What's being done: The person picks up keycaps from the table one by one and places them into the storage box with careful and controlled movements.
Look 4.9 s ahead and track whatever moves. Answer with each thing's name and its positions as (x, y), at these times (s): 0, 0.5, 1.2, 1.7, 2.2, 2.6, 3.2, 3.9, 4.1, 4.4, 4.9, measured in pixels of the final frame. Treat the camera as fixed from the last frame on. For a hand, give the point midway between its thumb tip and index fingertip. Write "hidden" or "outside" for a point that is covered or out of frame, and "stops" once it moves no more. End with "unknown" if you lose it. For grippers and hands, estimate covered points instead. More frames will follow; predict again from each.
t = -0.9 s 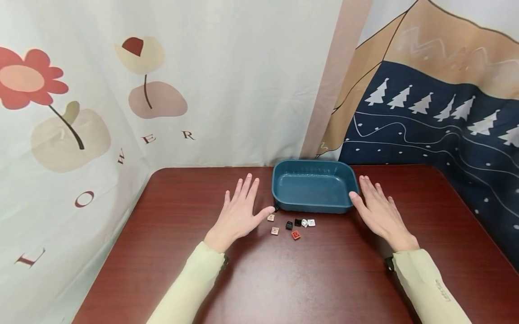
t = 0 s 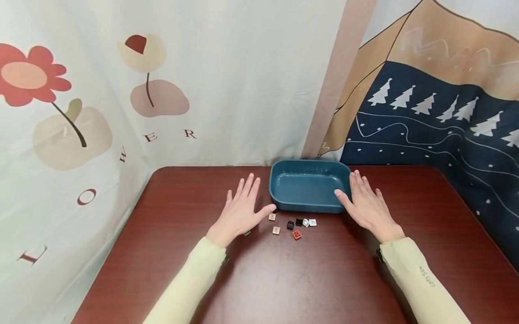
white keycap: (245, 218) (245, 218) (245, 218) (245, 218) (245, 218) (244, 220) (244, 219) (268, 196) (274, 193) (283, 192) (287, 192)

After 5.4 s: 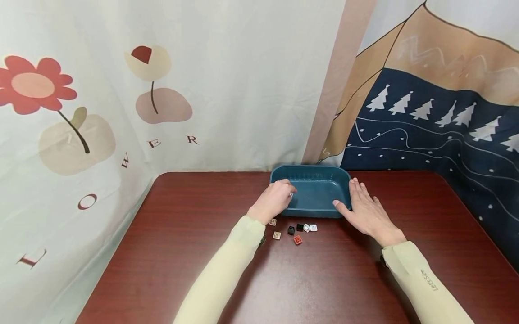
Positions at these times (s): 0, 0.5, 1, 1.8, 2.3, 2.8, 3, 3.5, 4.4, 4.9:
left hand: (288, 194) (290, 192) (276, 198) (249, 227) (245, 241) (243, 243) (243, 243) (247, 237) (274, 207) (284, 201)

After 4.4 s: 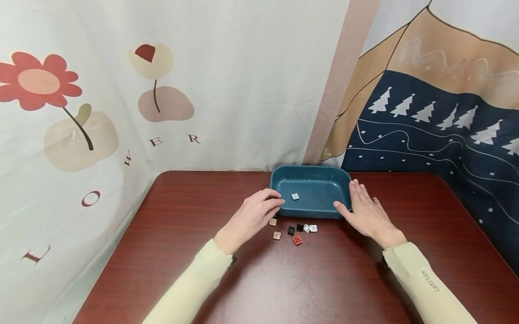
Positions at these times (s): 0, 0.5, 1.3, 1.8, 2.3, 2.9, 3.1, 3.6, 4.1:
left hand: (275, 206) (285, 201) (288, 200) (290, 196) (280, 186) (254, 200) (256, 208) (268, 227) (269, 231)

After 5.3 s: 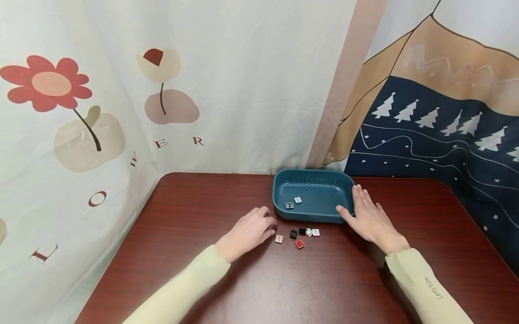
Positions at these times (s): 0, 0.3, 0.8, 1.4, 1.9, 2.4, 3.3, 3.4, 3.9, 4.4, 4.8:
left hand: (267, 230) (265, 232) (259, 231) (264, 220) (275, 210) (289, 203) (299, 203) (298, 203) (295, 202) (277, 209) (268, 227)

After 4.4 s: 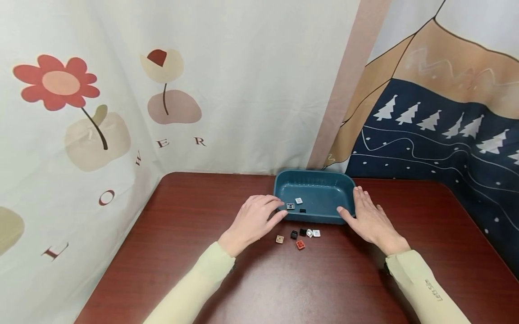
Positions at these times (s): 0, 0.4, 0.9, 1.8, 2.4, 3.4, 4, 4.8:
left hand: (278, 210) (270, 228) (260, 240) (256, 243) (252, 243) (263, 235) (280, 210) (287, 196)

